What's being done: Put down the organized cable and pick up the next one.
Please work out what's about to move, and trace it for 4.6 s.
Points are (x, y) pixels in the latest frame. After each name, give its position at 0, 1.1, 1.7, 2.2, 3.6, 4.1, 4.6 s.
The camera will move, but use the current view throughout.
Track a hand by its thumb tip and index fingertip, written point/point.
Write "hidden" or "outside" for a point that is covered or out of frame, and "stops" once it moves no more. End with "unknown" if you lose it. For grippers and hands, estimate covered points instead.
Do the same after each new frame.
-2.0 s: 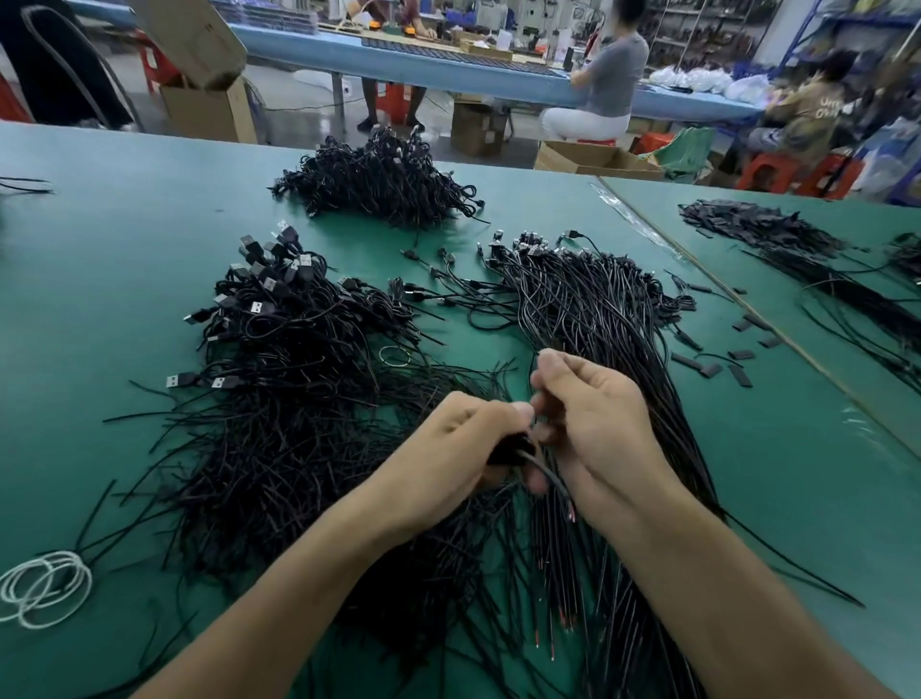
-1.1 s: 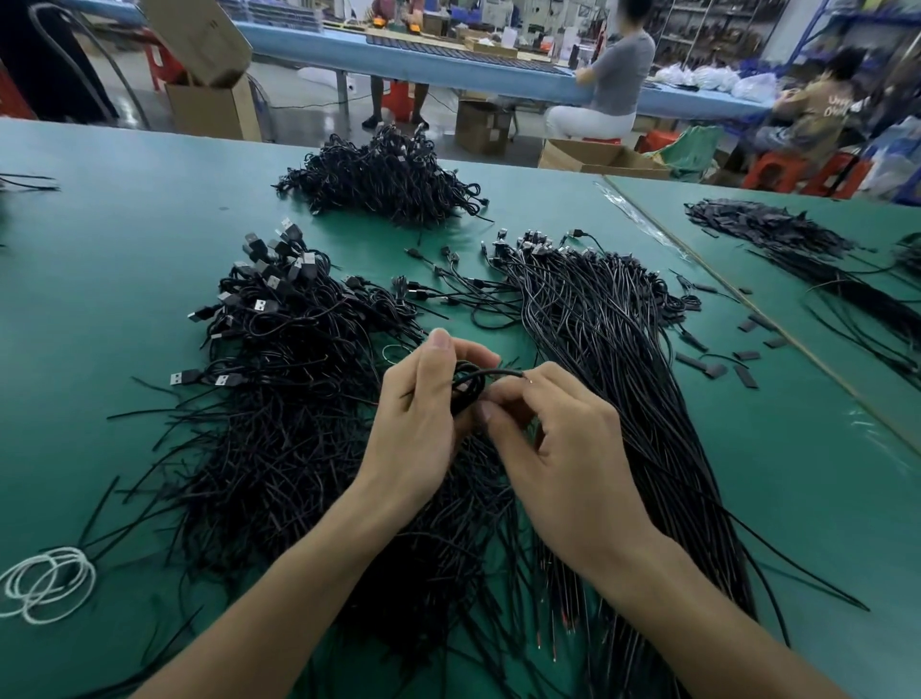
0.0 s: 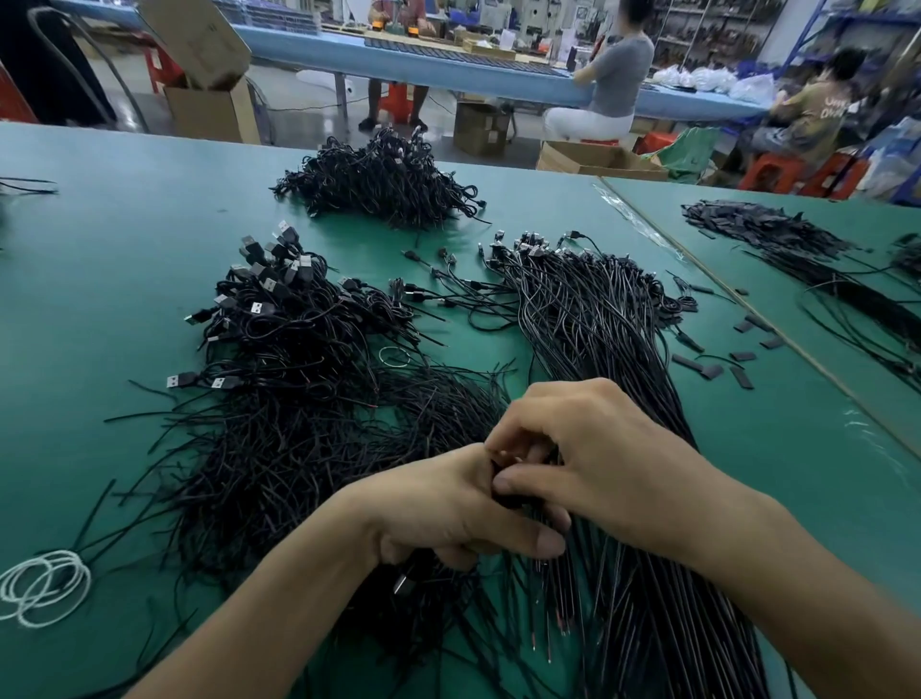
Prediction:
black USB cable: (497, 497) (459, 504) (506, 373) (494, 392) (498, 387) (504, 386) (491, 387)
left hand: (556, 551)/(559, 528) (534, 477)/(516, 470) (517, 396)/(518, 383) (458, 339)/(515, 360) (508, 390)/(470, 356) (535, 410)/(505, 394) (516, 408)/(539, 364)
right hand: (488, 475)/(489, 459) (510, 441)/(503, 439) (517, 369)/(515, 380) (500, 405)/(501, 415) (506, 405)/(505, 409) (528, 391)/(531, 394) (538, 364)/(540, 370)

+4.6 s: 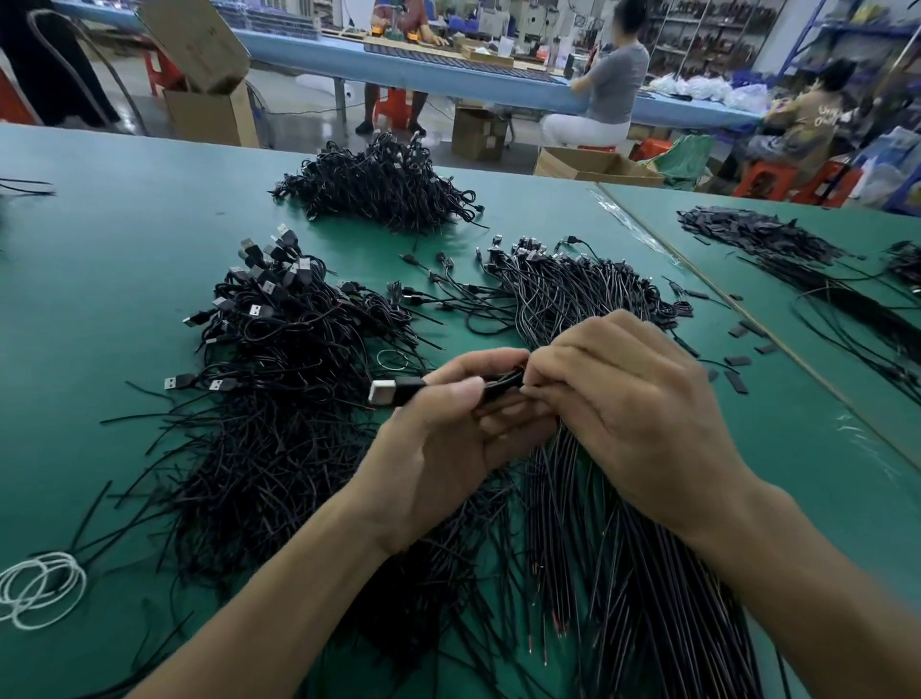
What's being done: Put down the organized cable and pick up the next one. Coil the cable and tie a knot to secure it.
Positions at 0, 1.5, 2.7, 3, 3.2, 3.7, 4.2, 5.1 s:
black USB cable: (489, 389) (518, 393) (382, 306) hidden hidden hidden hidden hidden
black USB cable: hidden hidden (575, 422) (529, 387) (509, 356) (476, 390) (521, 349) (503, 382)
left hand: (514, 409)/(537, 366) (528, 406)/(530, 380) (421, 332)/(432, 296) (532, 403)/(535, 407) (475, 297)/(465, 343) (486, 348)/(451, 376) (508, 384)/(435, 414) (504, 353)/(502, 448)
right hand: (535, 366)/(538, 373) (526, 389)/(523, 406) (578, 421)/(573, 427) (517, 390)/(533, 422) (549, 374)/(589, 415) (535, 432)/(549, 367) (596, 331)/(576, 354) (516, 359)/(517, 373)

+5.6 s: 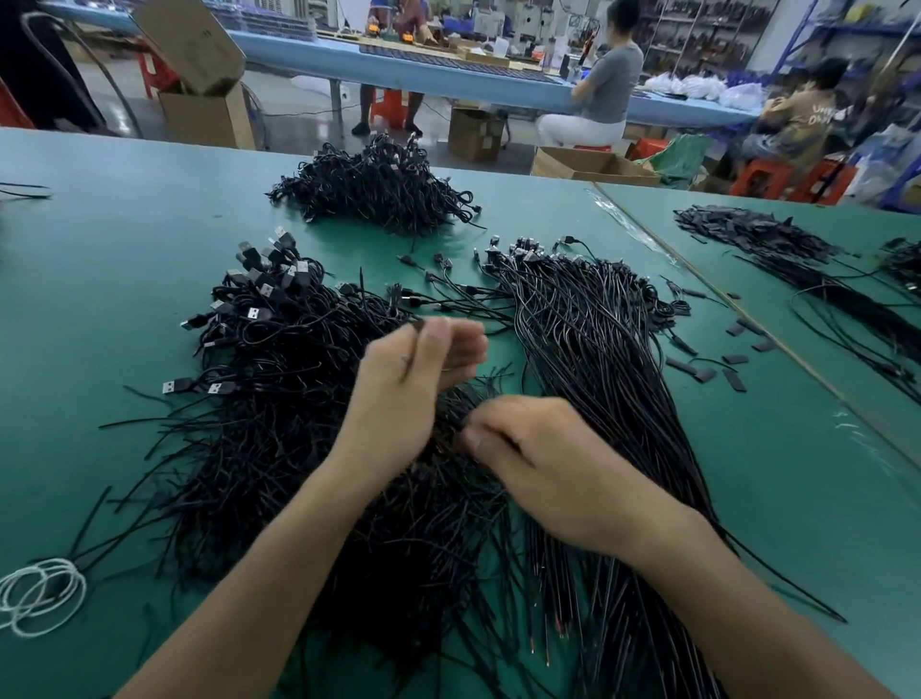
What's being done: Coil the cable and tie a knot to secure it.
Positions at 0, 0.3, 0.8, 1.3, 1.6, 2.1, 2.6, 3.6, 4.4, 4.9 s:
black USB cable: (439, 386) (483, 411) (434, 403) (483, 435) (466, 450) (468, 421) (426, 387) (474, 404) (445, 380) (455, 434)
left hand: (443, 323)/(481, 339) (504, 350)/(516, 453) (441, 324)/(475, 325) (515, 373)/(479, 459) (508, 364)/(462, 441) (475, 344)/(510, 437) (420, 318)/(432, 396) (467, 350)/(511, 364) (413, 319)/(495, 355) (467, 360)/(450, 439)
right hand: (460, 427)/(472, 462) (510, 355)/(514, 373) (447, 458)/(443, 484) (506, 409)/(516, 409) (496, 407)/(509, 406) (480, 377)/(483, 373) (488, 493)/(478, 481) (486, 402)/(474, 373) (479, 408)/(472, 407) (475, 420)/(469, 423)

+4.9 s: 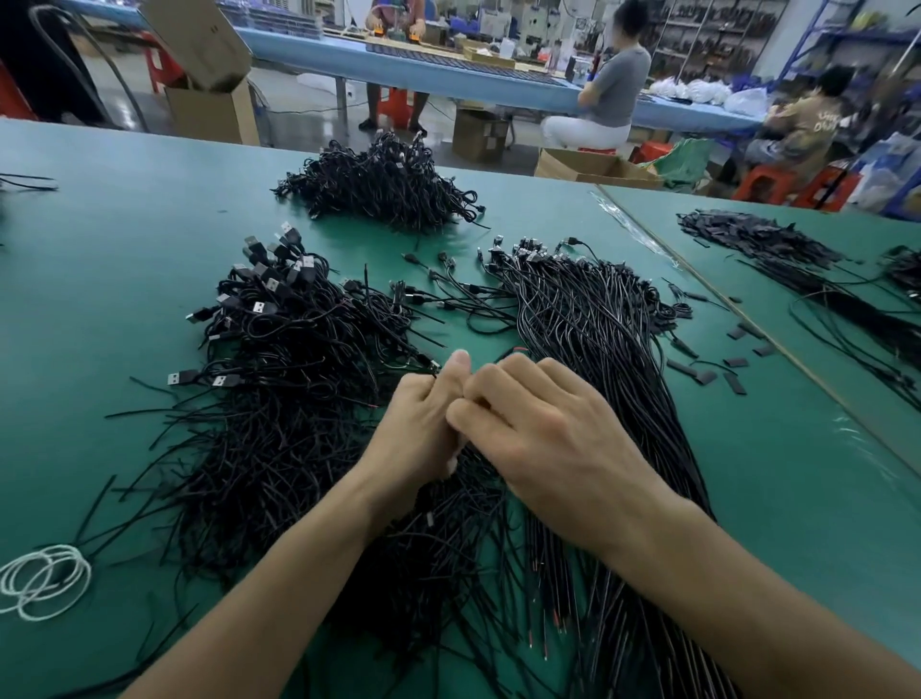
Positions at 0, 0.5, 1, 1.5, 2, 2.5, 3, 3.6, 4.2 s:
black USB cable: (458, 429) (467, 467) (477, 475) (474, 461) (509, 362) (491, 400) (518, 378) (494, 400) (510, 377)
left hand: (470, 357)/(453, 434) (545, 447)/(507, 464) (532, 485)/(542, 512) (510, 431)/(505, 430) (508, 373)/(496, 361) (458, 327)/(497, 349) (525, 400)/(505, 403) (484, 338)/(499, 377) (484, 381)/(509, 390)
right hand: (478, 415)/(472, 418) (487, 419)/(491, 422) (481, 450)/(488, 449) (506, 407)/(504, 409) (511, 361)/(504, 369) (495, 400)/(490, 411) (520, 378)/(520, 377) (498, 398)/(488, 392) (519, 380)/(514, 388)

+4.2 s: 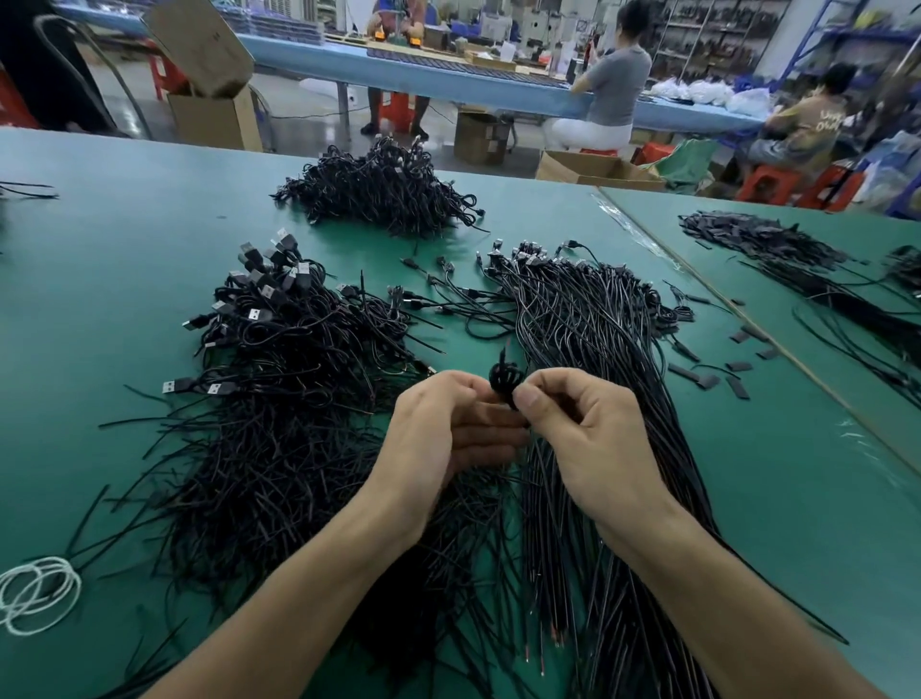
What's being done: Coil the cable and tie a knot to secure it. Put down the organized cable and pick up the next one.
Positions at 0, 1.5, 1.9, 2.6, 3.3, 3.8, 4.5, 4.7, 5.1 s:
black USB cable: hidden (526, 395) (539, 326) (506, 391) (460, 421) (482, 419) (486, 437) (470, 430) (444, 401)
left hand: (479, 389)/(504, 399) (535, 394)/(538, 396) (471, 286)/(447, 316) (508, 396)/(451, 420) (473, 336)/(513, 378) (505, 366)/(507, 461) (506, 381)/(515, 456) (513, 362)/(492, 445) (454, 333)/(494, 339)
right hand: (515, 388)/(510, 396) (511, 409)/(528, 426) (648, 349)/(662, 369) (538, 387)/(529, 393) (464, 444)/(470, 478) (514, 370)/(512, 384) (504, 401)/(515, 406) (518, 372)/(509, 391) (466, 470)/(478, 503)

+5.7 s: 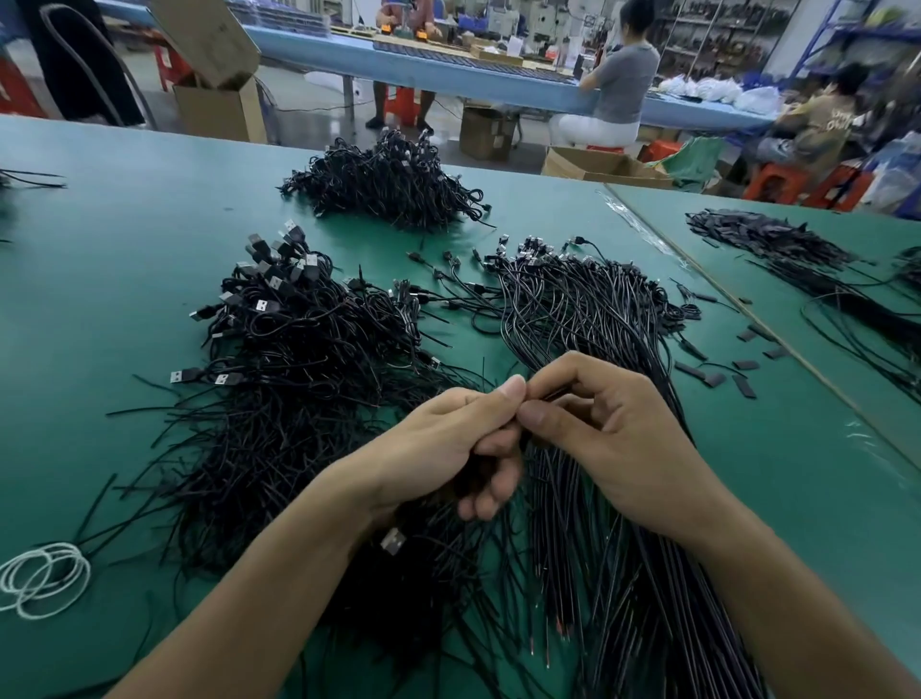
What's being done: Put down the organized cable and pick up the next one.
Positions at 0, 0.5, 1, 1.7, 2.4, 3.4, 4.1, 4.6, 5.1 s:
black USB cable: (479, 458) (496, 447) (420, 373) (426, 373) (444, 375) (477, 387) (473, 478) (506, 490) (498, 477)
left hand: (525, 375)/(484, 450) (505, 356)/(564, 468) (405, 311)/(429, 380) (411, 313)/(447, 392) (438, 329)/(463, 403) (452, 327)/(530, 346) (519, 420)/(506, 485) (552, 542)/(518, 527) (548, 502)/(537, 506)
right hand: (517, 407)/(517, 408) (498, 388)/(501, 387) (489, 464)/(499, 449) (512, 488)/(505, 482) (569, 414)/(573, 415) (490, 418)/(493, 416) (511, 457)/(498, 454) (500, 470)/(505, 446) (503, 451)/(500, 441)

